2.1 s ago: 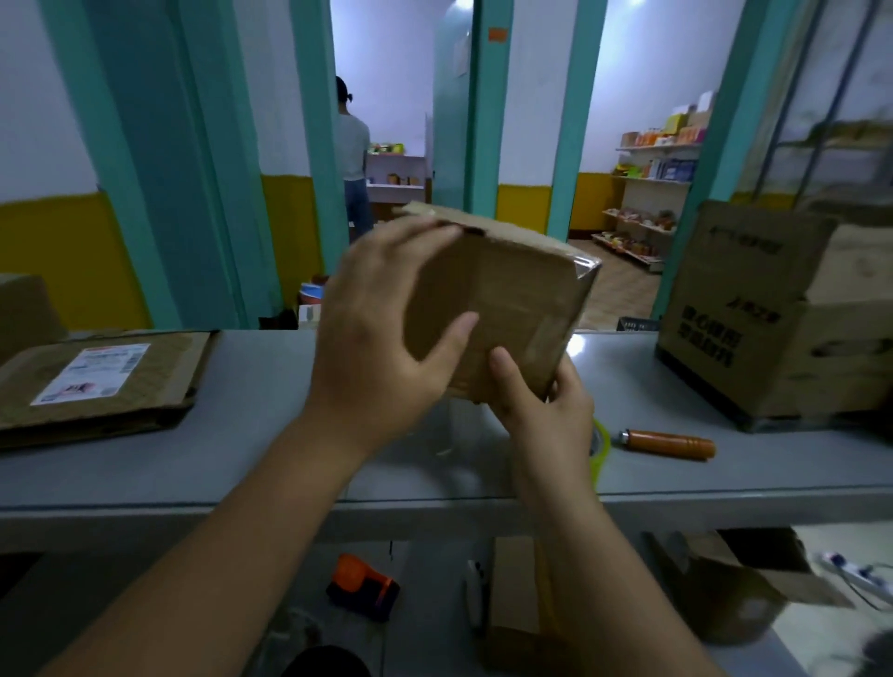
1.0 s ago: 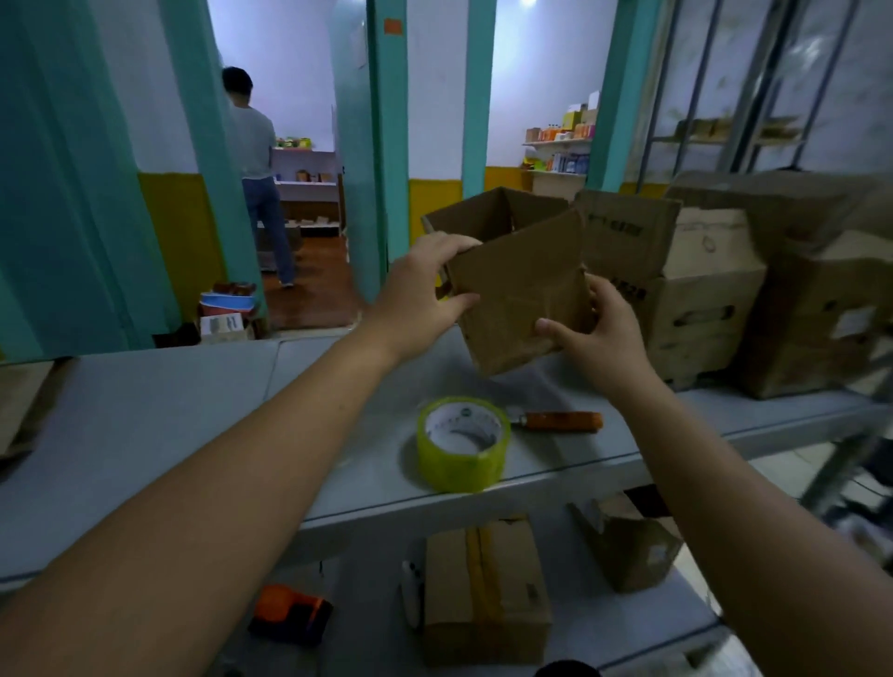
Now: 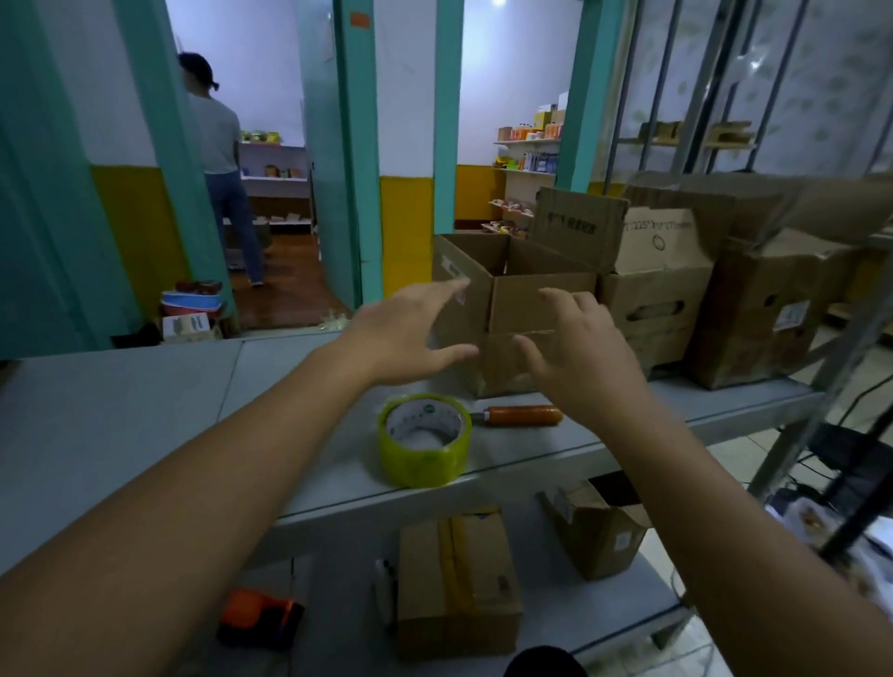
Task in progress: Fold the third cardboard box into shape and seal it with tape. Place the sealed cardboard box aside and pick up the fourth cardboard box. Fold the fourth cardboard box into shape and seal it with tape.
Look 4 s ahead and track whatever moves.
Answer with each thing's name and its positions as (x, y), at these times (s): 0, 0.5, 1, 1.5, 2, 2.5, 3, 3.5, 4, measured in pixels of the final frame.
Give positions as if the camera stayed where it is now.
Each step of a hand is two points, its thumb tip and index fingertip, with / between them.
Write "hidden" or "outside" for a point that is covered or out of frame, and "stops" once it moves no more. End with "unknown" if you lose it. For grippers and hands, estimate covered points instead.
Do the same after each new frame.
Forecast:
small diamond-patterned cardboard box: outside outside outside outside (140, 219) (256, 238) (264, 263) (262, 265) (270, 300)
left hand: (478, 346)/(466, 266) (62, 389)/(37, 324) outside outside (181, 272)/(169, 274) (274, 284)/(235, 253) (232, 267)/(247, 250) (209, 265)/(248, 251) (264, 302)/(268, 274)
right hand: (516, 336)/(541, 284) (121, 360)/(153, 307) outside (4, 305)/outside (344, 244)/(323, 240) (338, 291)/(365, 241) (366, 341)/(375, 279) (388, 306)/(377, 282) (373, 315)/(371, 268)

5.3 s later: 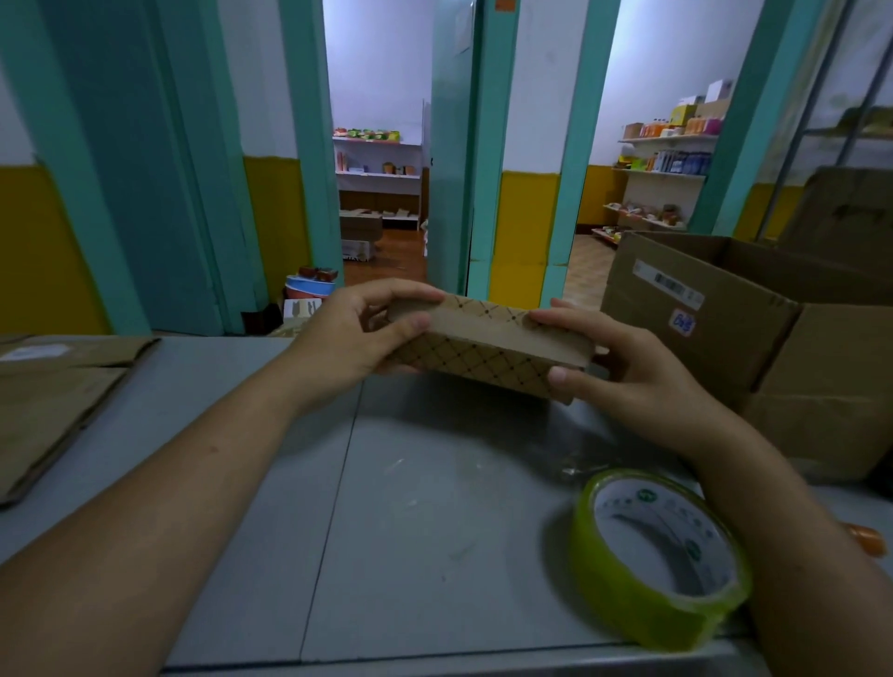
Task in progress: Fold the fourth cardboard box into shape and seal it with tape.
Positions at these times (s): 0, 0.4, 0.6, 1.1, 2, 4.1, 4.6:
small diamond-patterned cardboard box: (483, 345) (481, 328) (479, 321) (460, 339) (465, 372) (465, 381) (465, 381)
left hand: (424, 317)/(442, 292) (419, 285)/(412, 234) (421, 282)/(410, 226) (440, 285)/(444, 226) (416, 401)/(431, 323) unknown
right hand: (554, 377)/(533, 313) (565, 361)/(542, 304) (551, 377)/(542, 295) (519, 438)/(501, 338) (529, 406)/(520, 345) unknown

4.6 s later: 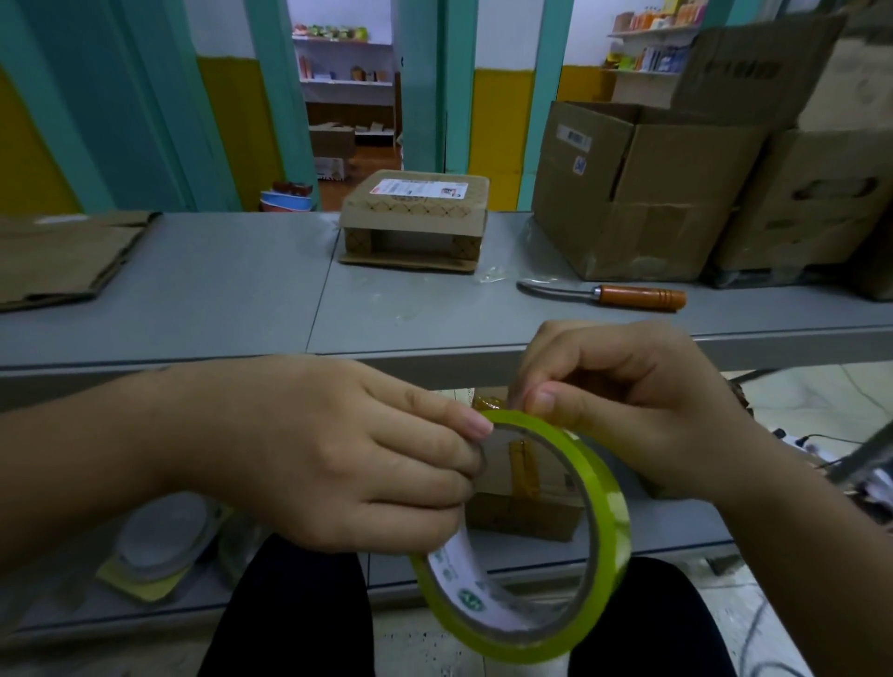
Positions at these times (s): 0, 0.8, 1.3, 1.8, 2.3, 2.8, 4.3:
yellow-green tape roll: (520, 535) (465, 417) (424, 445) (414, 482) (408, 501) (410, 503) (401, 503)
left hand: (485, 472)/(475, 499) (498, 445)/(522, 425) (453, 472)/(451, 484) (446, 518)/(424, 539) (444, 533)/(413, 560) (448, 533)/(419, 561) (441, 540)/(406, 573)
right hand: (530, 381)/(521, 396) (442, 487)/(470, 351) (472, 431)/(470, 418) (478, 461)/(476, 471) (469, 493)/(464, 505) (477, 499)/(463, 498) (476, 505)/(463, 494)

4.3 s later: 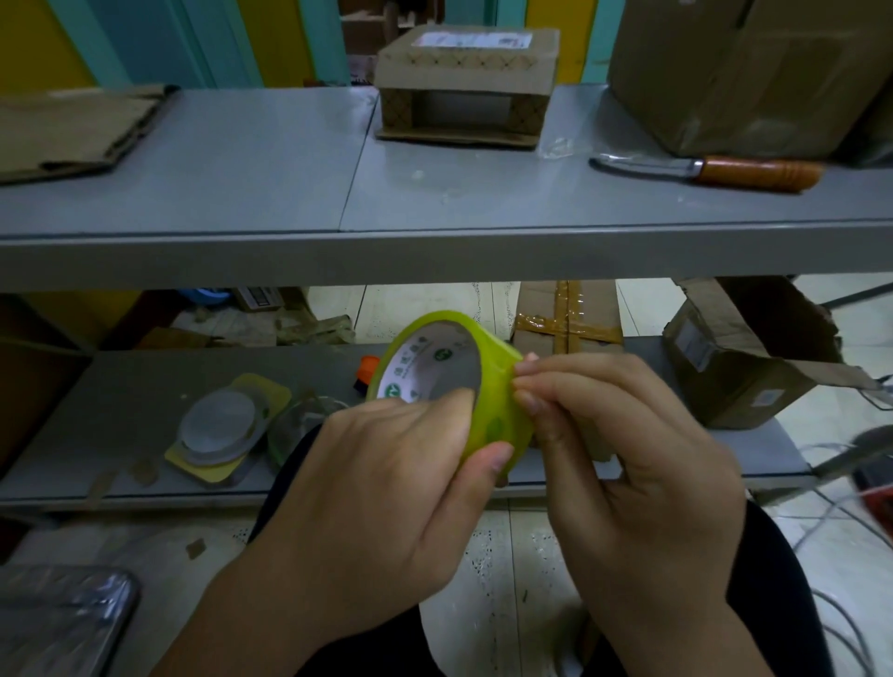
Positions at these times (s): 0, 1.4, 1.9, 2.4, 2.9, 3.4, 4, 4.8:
yellow-green tape roll: (451, 391) (473, 452) (482, 464) (458, 433) (437, 406) (419, 382) (418, 364) (431, 370)
left hand: (499, 431)/(454, 465) (486, 437)/(507, 497) (493, 443)/(508, 506) unknown
right hand: (541, 397)/(525, 384) (540, 426)/(522, 414) (544, 426)/(524, 415) unknown

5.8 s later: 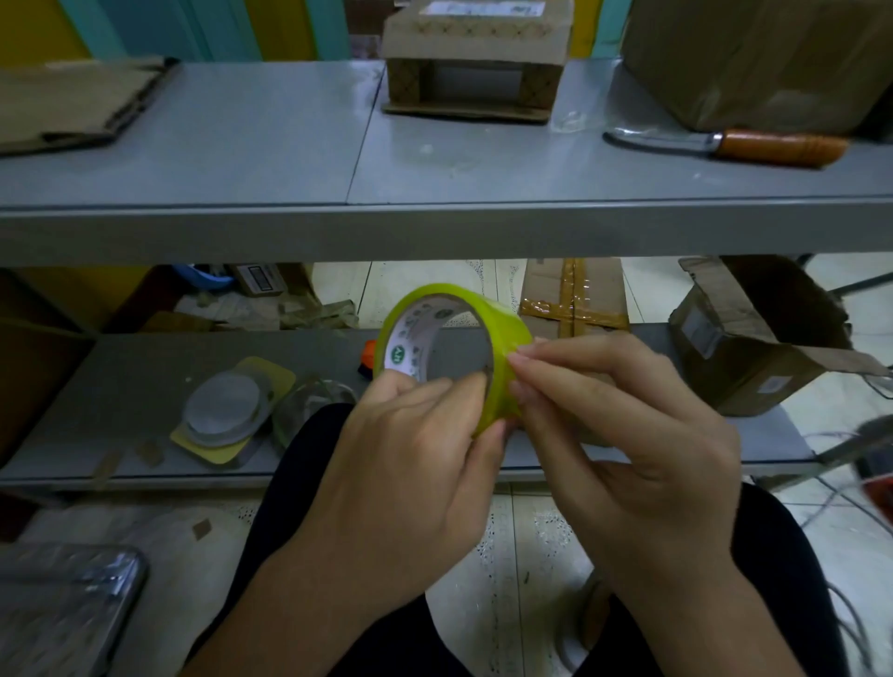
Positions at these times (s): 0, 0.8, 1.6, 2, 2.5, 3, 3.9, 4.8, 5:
yellow-green tape roll: (453, 360) (469, 375) (465, 372) (470, 375) (465, 379) (474, 379) (477, 378) (478, 386) (486, 389)
left hand: (493, 411)/(488, 427) (519, 421)/(489, 452) (517, 412)/(501, 443) (519, 419)/(495, 451) (513, 415)/(479, 455) (523, 414)/(481, 457) (532, 415)/(482, 460) (526, 409)/(492, 447) (526, 411)/(491, 455)
right hand: (526, 385)/(517, 361) (544, 350)/(538, 364) (535, 395)/(527, 356) (546, 371)/(538, 366) (548, 377)/(533, 379) (556, 371)/(542, 372) (560, 369)/(547, 368) (554, 371)/(542, 376) (568, 364)/(551, 346)

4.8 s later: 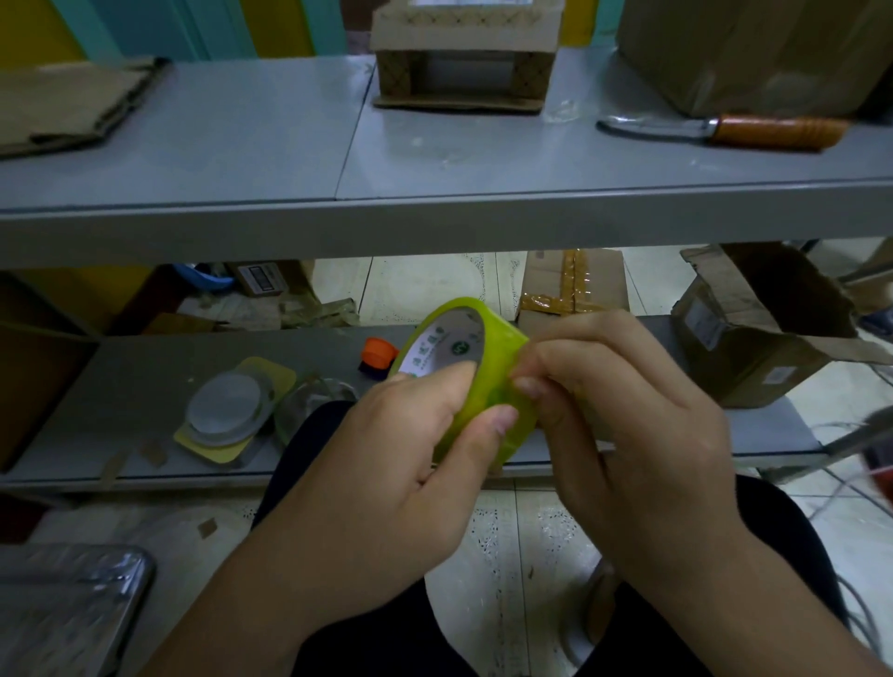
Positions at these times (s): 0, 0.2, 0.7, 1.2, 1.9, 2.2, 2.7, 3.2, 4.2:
yellow-green tape roll: (466, 380) (474, 383) (474, 395) (473, 396) (493, 427) (478, 413) (498, 398) (488, 384) (483, 395)
left hand: (513, 402)/(481, 442) (514, 405)/(481, 449) (522, 421)/(494, 462) (513, 419)/(495, 453) (519, 455)/(508, 496) (504, 431)/(491, 468) (520, 440)/(534, 447) (528, 436)/(493, 476) (496, 422)/(551, 423)
right hand: (543, 364)/(531, 369) (557, 356)/(540, 338) (541, 380)/(530, 362) (535, 384)/(534, 378) (544, 392)/(546, 402) (561, 394)/(559, 408) (611, 377)/(620, 353) (557, 383)/(574, 338) (664, 409)/(635, 399)

